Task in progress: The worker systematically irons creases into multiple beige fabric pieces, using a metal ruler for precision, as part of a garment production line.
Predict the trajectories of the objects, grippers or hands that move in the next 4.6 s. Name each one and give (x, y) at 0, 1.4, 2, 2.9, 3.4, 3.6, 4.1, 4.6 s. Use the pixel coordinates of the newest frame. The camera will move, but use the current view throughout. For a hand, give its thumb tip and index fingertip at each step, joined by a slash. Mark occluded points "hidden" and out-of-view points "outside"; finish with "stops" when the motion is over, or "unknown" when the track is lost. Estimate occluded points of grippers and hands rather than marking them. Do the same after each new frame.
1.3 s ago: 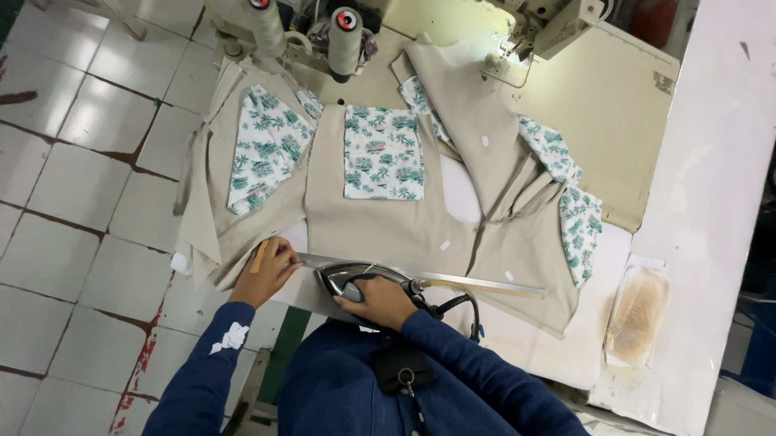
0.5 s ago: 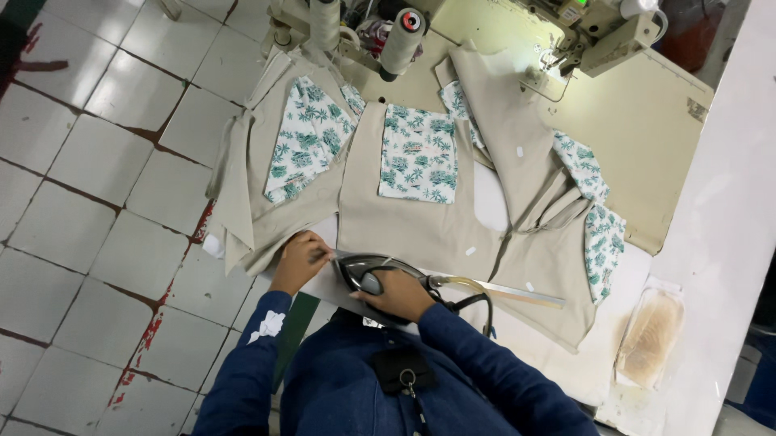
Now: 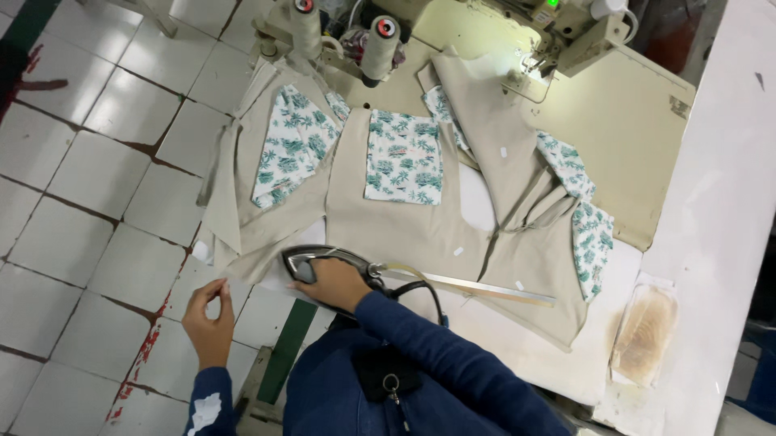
black steam iron: (330, 274) (644, 356) stops
beige shorts with floral pockets: (487, 218) (487, 218) (478, 218) (492, 226) (511, 253) (524, 260) (570, 263) (512, 319)
left hand: (226, 289)/(226, 281) (443, 310)/(445, 305) (361, 195)/(359, 188) (380, 201)/(389, 203) (572, 272)/(561, 294) (568, 218)/(554, 206) (515, 180)/(516, 169) (372, 245)/(363, 232)
right hand: (289, 285)/(313, 279) (623, 264)/(644, 252) (415, 164)/(410, 146) (410, 272)/(406, 269) (526, 323)/(515, 313) (557, 352)/(551, 342) (703, 381)/(691, 369) (672, 351)/(659, 324)

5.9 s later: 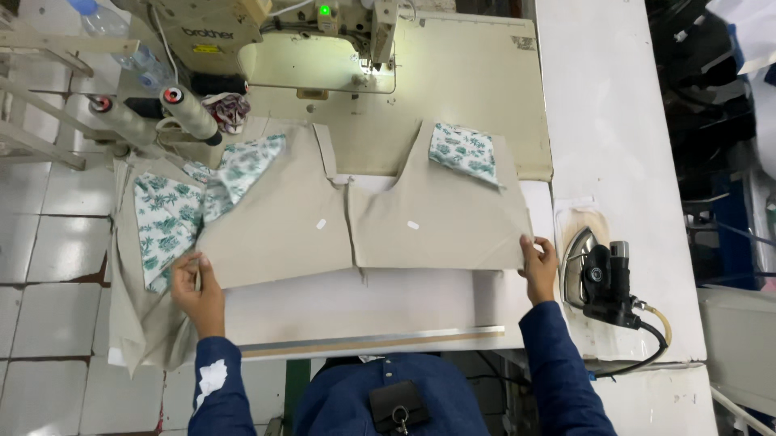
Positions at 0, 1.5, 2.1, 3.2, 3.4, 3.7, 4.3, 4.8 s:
black steam iron: (599, 279) (599, 279) (599, 279) (583, 295) (556, 333) (537, 331) (469, 334) (439, 329)
long metal ruler: (364, 340) (383, 291) (380, 295) (393, 297) (388, 299) (389, 295) (394, 303) (394, 302)
beige shorts with floral pockets: (354, 218) (363, 244) stops
left hand: (204, 261)/(200, 259) (382, 298)/(376, 286) (490, 314)/(488, 310) (498, 310)/(496, 310) (497, 311)/(495, 311) (466, 315)/(464, 309) (414, 311)/(408, 308) (372, 317)/(364, 309)
right hand: (519, 239)/(523, 242) (506, 310)/(509, 303) (504, 316)/(509, 306) (592, 265)/(593, 285) (548, 334)/(558, 328) (525, 343)/(536, 337) (453, 347)/(465, 337) (419, 341)/(433, 335)

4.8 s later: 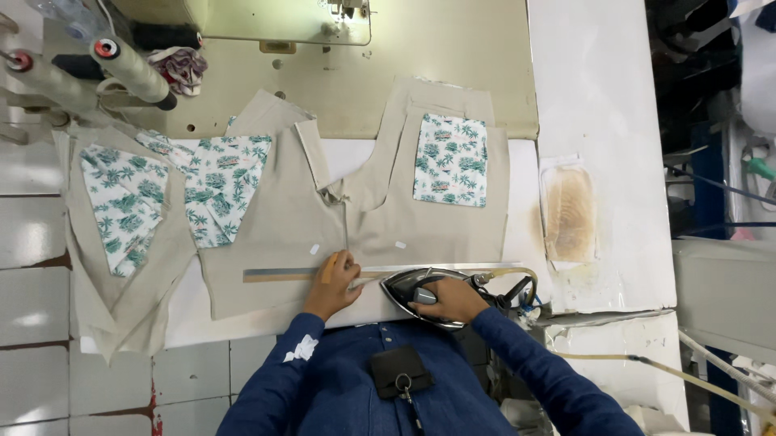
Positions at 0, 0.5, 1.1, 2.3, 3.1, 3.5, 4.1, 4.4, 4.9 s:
black steam iron: (429, 294) (407, 297) (382, 297) (300, 308) (262, 313) (270, 312) (262, 311) (436, 299) (568, 247)
left hand: (361, 287)/(353, 280) (350, 279)/(345, 279) (319, 293)/(311, 289) (244, 308)/(238, 309) (200, 302)/(199, 306) (140, 389)/(132, 384) (180, 291)/(174, 282) (333, 276)/(331, 269) (363, 290)/(365, 278)
right hand: (410, 309)/(424, 302) (388, 314)/(400, 303) (357, 320)/(373, 307) (272, 326)/(294, 311) (222, 338)/(253, 317) (233, 342)/(259, 321) (217, 342)/(250, 325) (418, 288)/(432, 291) (584, 204)/(587, 229)

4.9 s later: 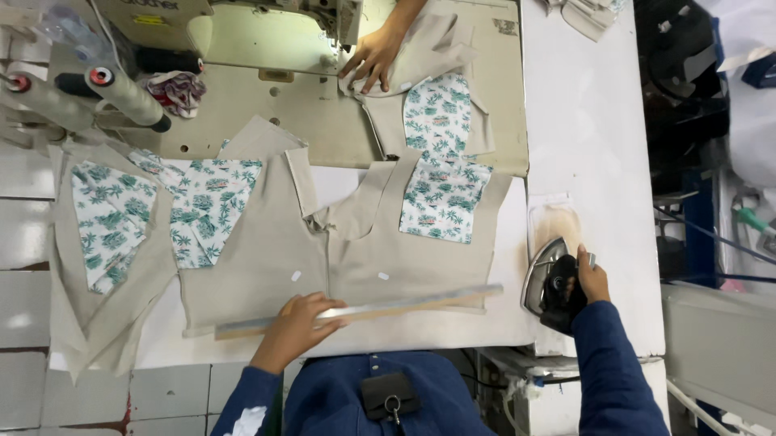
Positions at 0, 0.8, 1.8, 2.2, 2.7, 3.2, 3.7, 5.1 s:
black steam iron: (557, 285) (563, 262) stops
long metal ruler: (360, 311) (348, 342) stops
beige shorts with floral pockets: (330, 242) (330, 242) (330, 242) (330, 242) (330, 242) (321, 230) (332, 227) (307, 209)
left hand: (341, 321)/(344, 308) (368, 299)/(372, 269) (304, 291)/(296, 275) (293, 299)/(282, 277) (291, 296)/(280, 278) (233, 172)/(252, 156) (247, 147)/(249, 141) (325, 297)/(320, 292)
right hand: (574, 242)/(578, 267) (382, 285)/(381, 277) (323, 280)/(329, 277) (294, 291)/(301, 280) (297, 267)/(300, 264) (407, 204)/(409, 174) (486, 176)/(487, 178) (362, 308)/(375, 300)

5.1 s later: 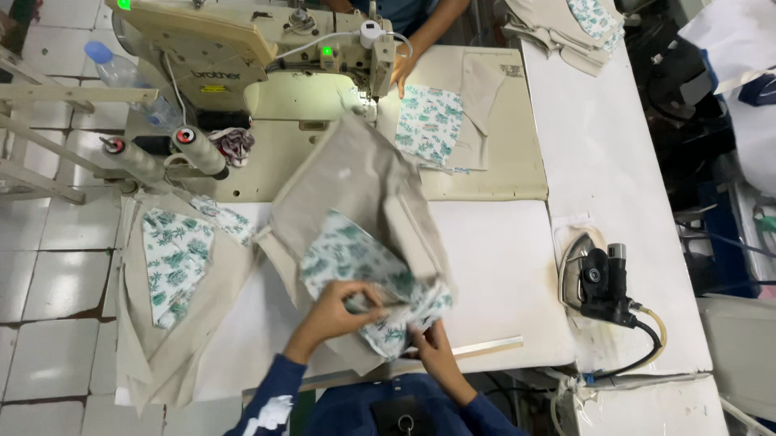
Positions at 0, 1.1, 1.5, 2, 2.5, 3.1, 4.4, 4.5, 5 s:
black steam iron: (595, 279) (587, 275) (567, 296) (486, 241) (560, 284) (603, 290) stops
beige shorts with floral pockets: (358, 236) (380, 278) (376, 277) (372, 280) (376, 277) (433, 250) outside outside hidden
left hand: (384, 313)/(378, 309) (323, 325)/(305, 313) (342, 317)/(311, 322) (356, 317)/(319, 324) (355, 320)/(324, 316) (481, 309)/(473, 276) (428, 318)/(429, 306) (409, 312)/(409, 297) (259, 364)/(257, 354)
right hand: (410, 329)/(421, 321) (591, 257)/(613, 266) (559, 275)/(573, 291) (474, 216)/(494, 236) (550, 261)/(567, 280) (499, 302)/(492, 313) outside outside (356, 319)/(354, 308)

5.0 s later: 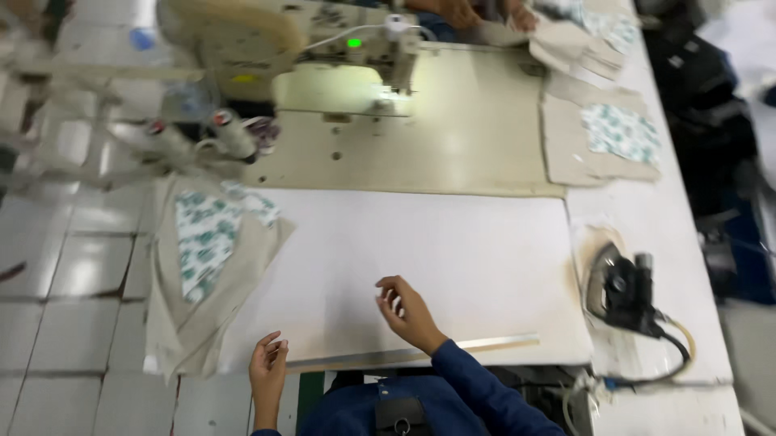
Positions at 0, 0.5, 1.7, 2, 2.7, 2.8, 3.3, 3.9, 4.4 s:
long metal ruler: (406, 354) (406, 354) (406, 354) (406, 354) (406, 354) (406, 354) (406, 354) (374, 364) (448, 321)
beige shorts with floral pockets: (209, 266) (206, 265) (362, 292) (411, 298) (453, 284) (439, 263) (425, 219) (412, 254) (412, 254)
left hand: (284, 343)/(282, 334) (227, 420)/(224, 412) (246, 351)/(247, 342) (239, 354)/(238, 346) (214, 337)/(220, 307) (229, 290)/(238, 273) (239, 284)/(241, 303) (355, 354)/(347, 343) (441, 320)/(436, 320)
right hand: (382, 300)/(380, 290) (219, 279)/(218, 284) (482, 326)/(489, 335) (608, 301)/(578, 298) (707, 261)/(687, 254) (658, 217)/(645, 221) (602, 236)/(598, 251) (475, 347)/(475, 332) (550, 322)/(543, 314)

